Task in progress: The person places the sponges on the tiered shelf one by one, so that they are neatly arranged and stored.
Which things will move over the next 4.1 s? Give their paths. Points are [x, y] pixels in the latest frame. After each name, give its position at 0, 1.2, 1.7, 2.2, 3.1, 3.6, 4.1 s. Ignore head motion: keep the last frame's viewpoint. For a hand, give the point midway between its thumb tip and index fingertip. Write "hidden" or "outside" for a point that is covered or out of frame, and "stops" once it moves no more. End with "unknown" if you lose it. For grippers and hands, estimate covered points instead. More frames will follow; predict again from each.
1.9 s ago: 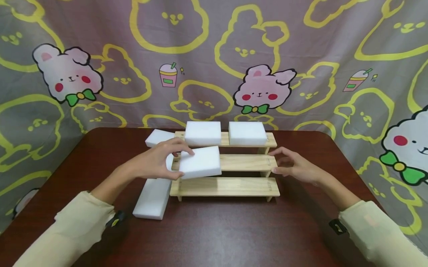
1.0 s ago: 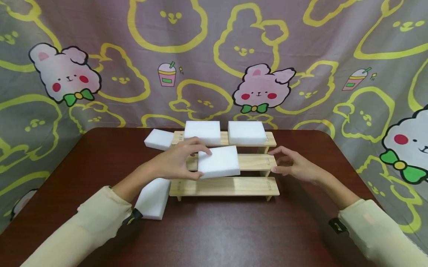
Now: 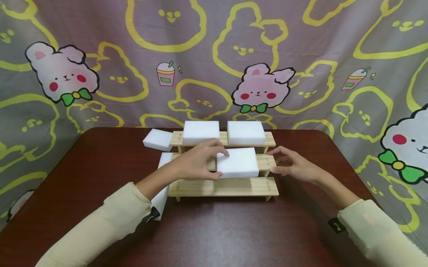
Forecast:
white rectangular sponge: [237, 162] [245, 164] [245, 163] [247, 160] stops
left hand: [225, 166] [232, 169] [233, 167] [235, 164] [237, 161] [237, 161] [214, 158]

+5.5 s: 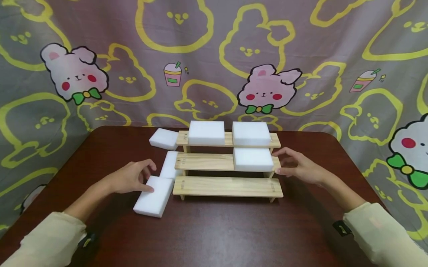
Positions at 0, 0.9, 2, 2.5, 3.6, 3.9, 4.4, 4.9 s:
white rectangular sponge: [154, 196] [140, 181] [131, 178] [136, 168] [147, 160] [150, 158] [156, 157] [165, 163]
left hand: [154, 182] [140, 173] [124, 178] [127, 170] [136, 164] [137, 164] [144, 163] [154, 167]

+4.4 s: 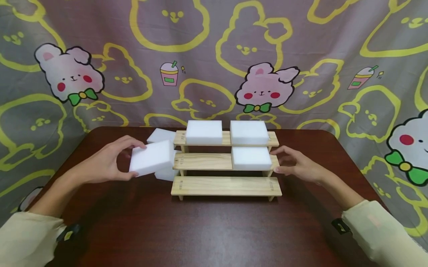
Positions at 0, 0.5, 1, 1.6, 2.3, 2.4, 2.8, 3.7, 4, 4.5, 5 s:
white rectangular sponge: [152, 158] [161, 163] [169, 165] [178, 167] [185, 166] [186, 165] [191, 164] [197, 164] [198, 164] [200, 161] [203, 159]
left hand: [141, 164] [152, 167] [160, 167] [170, 168] [177, 166] [177, 166] [181, 167] [186, 168] [185, 167] [186, 166] [189, 162]

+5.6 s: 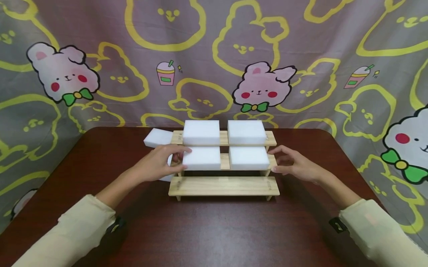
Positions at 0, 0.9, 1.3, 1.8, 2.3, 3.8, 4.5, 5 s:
white rectangular sponge: [168, 165] [168, 165] [168, 165] [161, 166] [154, 166] [144, 163] [141, 172] [149, 181]
left hand: [188, 161] [177, 159] [162, 162] [160, 166] [153, 164] [138, 166] [137, 172] [147, 178]

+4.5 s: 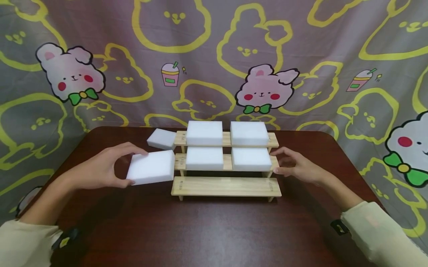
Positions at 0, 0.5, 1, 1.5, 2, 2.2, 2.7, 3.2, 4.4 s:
white rectangular sponge: [151, 168] [161, 174] [174, 176] [187, 180] [198, 182] [204, 183] [216, 189] [228, 194] [236, 193]
left hand: [141, 171] [151, 176] [165, 177] [177, 180] [188, 185] [194, 186] [206, 192] [216, 197] [225, 199]

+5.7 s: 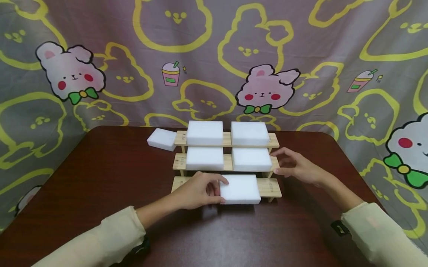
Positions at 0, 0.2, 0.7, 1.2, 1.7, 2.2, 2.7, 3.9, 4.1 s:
white rectangular sponge: [240, 189] [242, 188] [248, 186] [252, 185] stops
left hand: [226, 194] [229, 192] [235, 190] [239, 188] [240, 188] [240, 188] [211, 175] [159, 142] [158, 142]

